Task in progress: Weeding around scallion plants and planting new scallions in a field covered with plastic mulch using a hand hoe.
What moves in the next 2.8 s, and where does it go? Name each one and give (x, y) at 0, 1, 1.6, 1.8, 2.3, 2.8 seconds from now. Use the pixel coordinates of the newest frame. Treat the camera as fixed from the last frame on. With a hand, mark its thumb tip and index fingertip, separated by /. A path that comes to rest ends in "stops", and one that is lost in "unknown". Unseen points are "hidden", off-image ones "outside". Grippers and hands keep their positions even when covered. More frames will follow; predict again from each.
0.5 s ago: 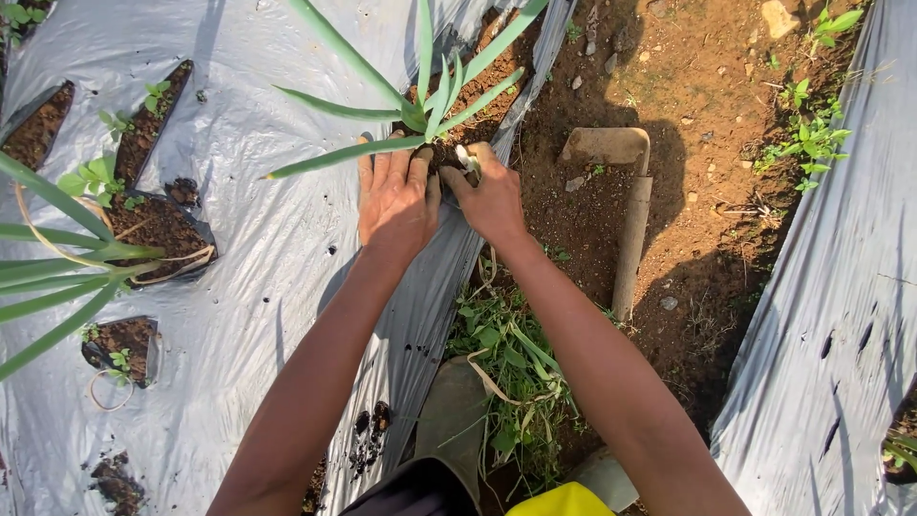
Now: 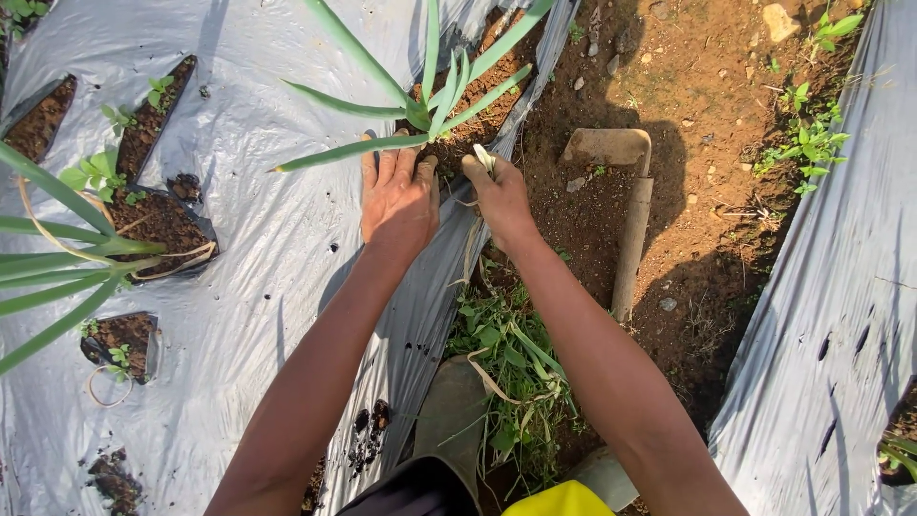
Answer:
withered pale scallion leaf: (484, 162) (486, 246) hidden hidden hidden hidden
left hand: (434, 165)/(441, 141) (430, 179)/(431, 167) (297, 252)/(282, 267) (182, 280)/(177, 297) (123, 297)/(125, 309) (124, 286)/(129, 297)
right hand: (476, 160)/(468, 170) (467, 243)/(464, 252) (395, 287)/(401, 282) (272, 269)/(302, 279) (196, 267)/(204, 260) (153, 289)/(133, 272)

